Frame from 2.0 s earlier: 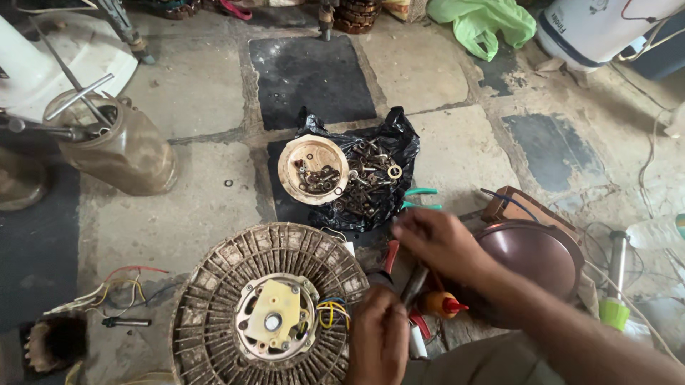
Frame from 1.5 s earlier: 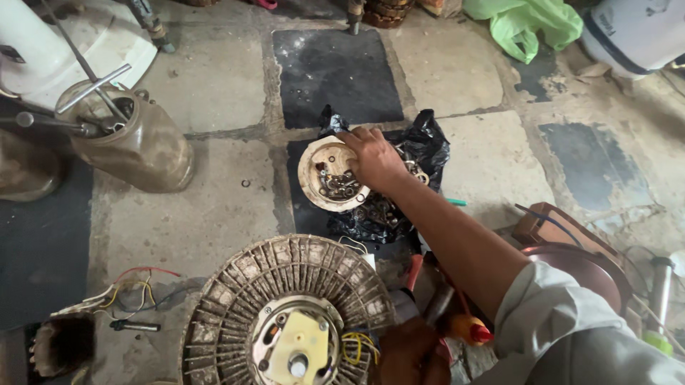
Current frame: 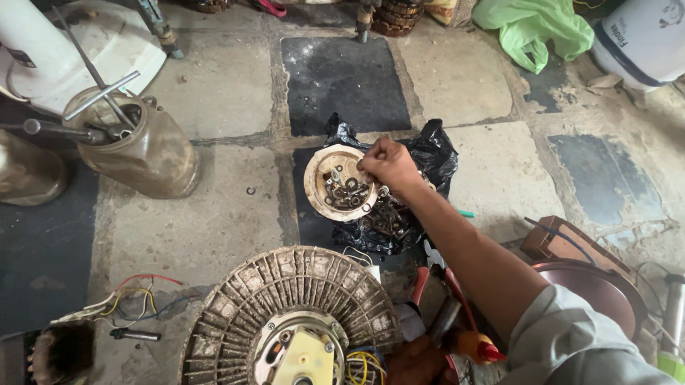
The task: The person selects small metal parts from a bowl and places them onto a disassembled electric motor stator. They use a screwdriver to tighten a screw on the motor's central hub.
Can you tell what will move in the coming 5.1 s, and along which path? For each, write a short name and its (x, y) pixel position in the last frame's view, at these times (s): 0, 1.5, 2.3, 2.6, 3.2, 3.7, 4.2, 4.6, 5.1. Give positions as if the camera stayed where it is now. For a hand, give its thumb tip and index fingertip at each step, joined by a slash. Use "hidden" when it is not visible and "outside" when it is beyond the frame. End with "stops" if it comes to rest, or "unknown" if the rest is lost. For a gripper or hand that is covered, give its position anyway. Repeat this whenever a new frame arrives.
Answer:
left hand: (448, 365)/(438, 369) (449, 375)/(439, 374) (449, 374)/(451, 359) (450, 372)/(450, 358) (448, 374)/(435, 376) (449, 371)/(439, 373) (445, 371)/(434, 369) stops
right hand: (361, 162)/(366, 160) (349, 191)/(355, 160) (352, 199)/(347, 191) (341, 202)/(353, 196) (365, 199)/(366, 190) (348, 190)/(341, 185) (350, 194)/(342, 185) (353, 187)/(352, 180) (369, 180)/(358, 177)

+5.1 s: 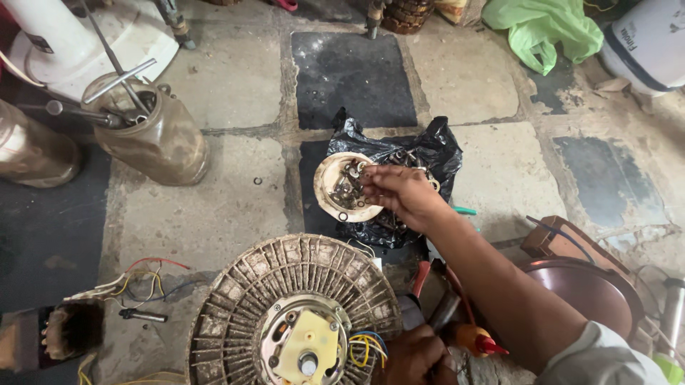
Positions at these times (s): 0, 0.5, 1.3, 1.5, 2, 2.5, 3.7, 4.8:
small metal washer: (363, 174) (388, 194) outside outside outside outside hidden hidden
left hand: (446, 359)/(432, 361) (456, 367)/(449, 374) outside outside outside outside outside (276, 310)/(276, 302)
right hand: (378, 174)/(368, 171) (396, 192)/(394, 192) outside outside outside outside outside outside

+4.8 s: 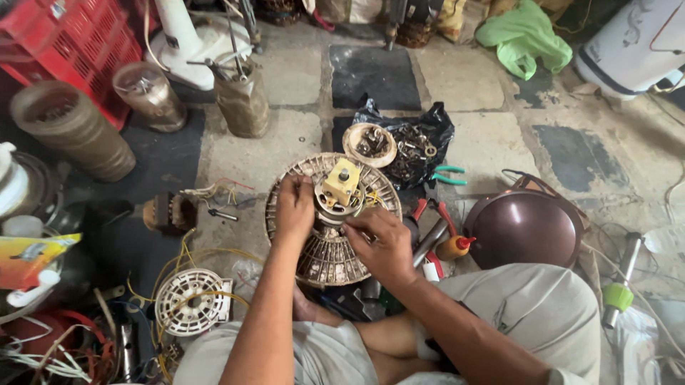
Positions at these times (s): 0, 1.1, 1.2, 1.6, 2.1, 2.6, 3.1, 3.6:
left hand: (306, 179)/(306, 181) (302, 177)/(304, 183) (302, 177)/(304, 183) (300, 175)/(302, 180) (244, 181)/(244, 192) (207, 183)/(213, 188) (228, 179)/(229, 182) (235, 177)/(231, 179)
right hand: (347, 227)/(351, 223) (326, 226)/(315, 206) (327, 225)/(316, 204) (331, 230)/(320, 206) (412, 238)/(414, 230) (346, 314)/(334, 303) (301, 305)/(292, 281) (285, 310)/(285, 294)

